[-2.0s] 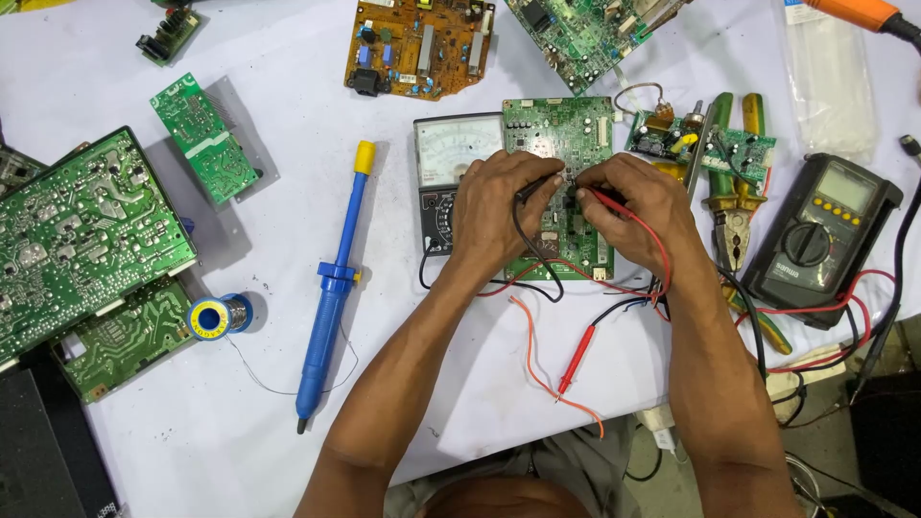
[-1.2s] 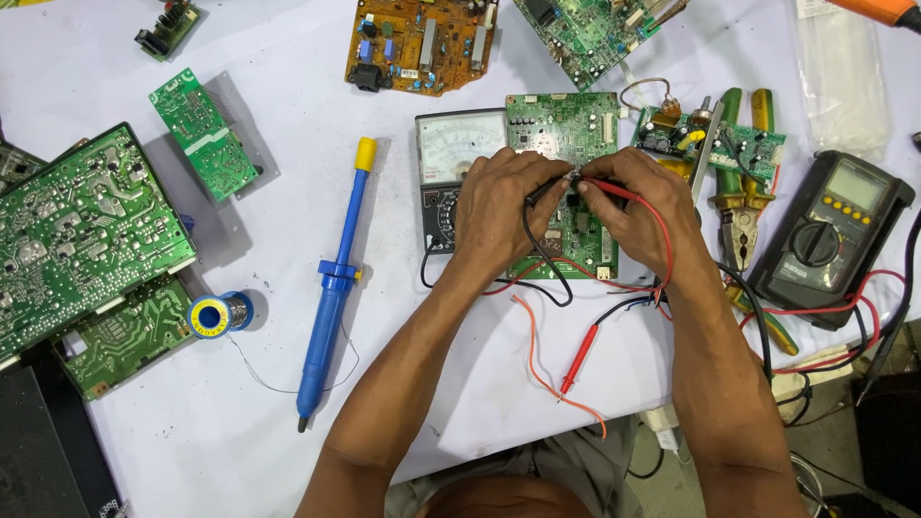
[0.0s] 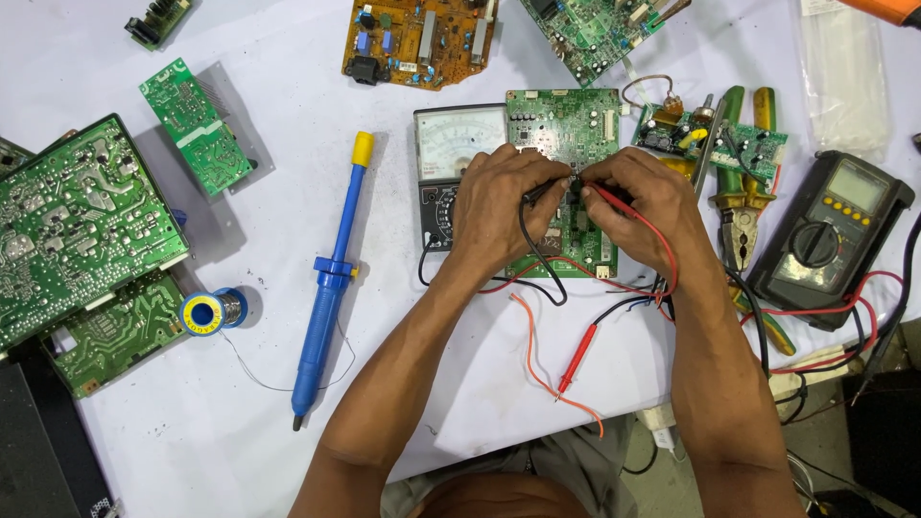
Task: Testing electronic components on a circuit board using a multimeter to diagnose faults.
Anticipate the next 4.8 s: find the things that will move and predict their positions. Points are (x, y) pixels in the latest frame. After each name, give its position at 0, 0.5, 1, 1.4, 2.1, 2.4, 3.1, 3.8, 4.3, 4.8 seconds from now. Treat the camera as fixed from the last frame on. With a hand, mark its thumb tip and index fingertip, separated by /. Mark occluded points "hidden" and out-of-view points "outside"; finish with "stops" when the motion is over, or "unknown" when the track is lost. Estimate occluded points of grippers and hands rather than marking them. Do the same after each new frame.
right hand: (580, 192)/(580, 179) (581, 193)/(583, 185) (583, 189)/(582, 183) (584, 187)/(587, 182) (582, 184)/(582, 175) (586, 184)/(586, 175) (592, 176)/(591, 170) (583, 183)/(586, 176) (591, 170)/(590, 162) (585, 178)/(586, 172)

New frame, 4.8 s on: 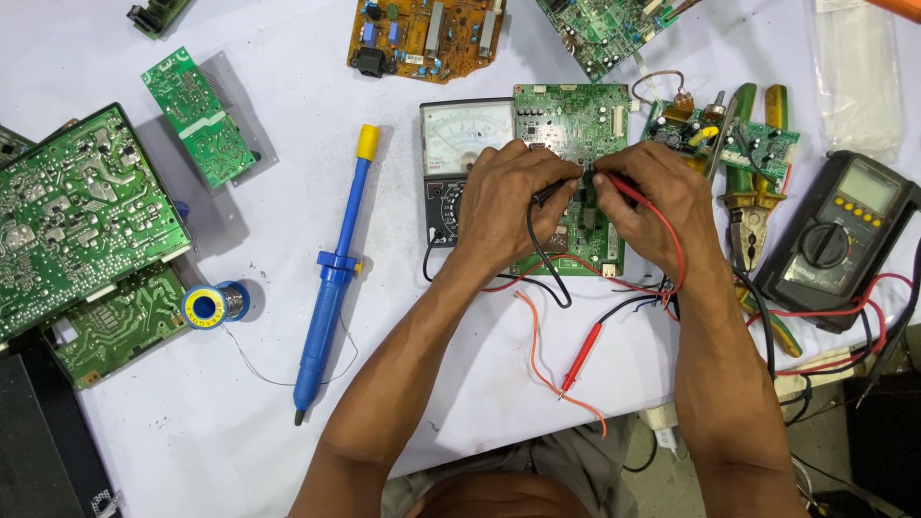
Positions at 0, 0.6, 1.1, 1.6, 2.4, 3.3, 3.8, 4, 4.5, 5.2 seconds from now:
red multimeter probe: (623, 189) (622, 192) (622, 190) (620, 194) (623, 191) (623, 193) (624, 192) (622, 195) (623, 203) (609, 215)
left hand: (574, 183)/(581, 176) (575, 187)/(582, 180) (574, 184)/(581, 177) (575, 189)/(582, 180) (576, 185)/(582, 177) (576, 183)/(581, 175) (575, 184)/(581, 176) (583, 190)/(590, 178) (585, 202)/(589, 181) (580, 198)/(581, 184)
right hand: (593, 175)/(595, 169) (593, 178)/(593, 172) (592, 180)/(593, 174) (588, 182)/(591, 178) (594, 180)/(593, 176) (595, 179)/(597, 173) (595, 179)/(599, 168) (599, 188)/(603, 171) (605, 204)/(606, 175) (590, 199)/(591, 179)

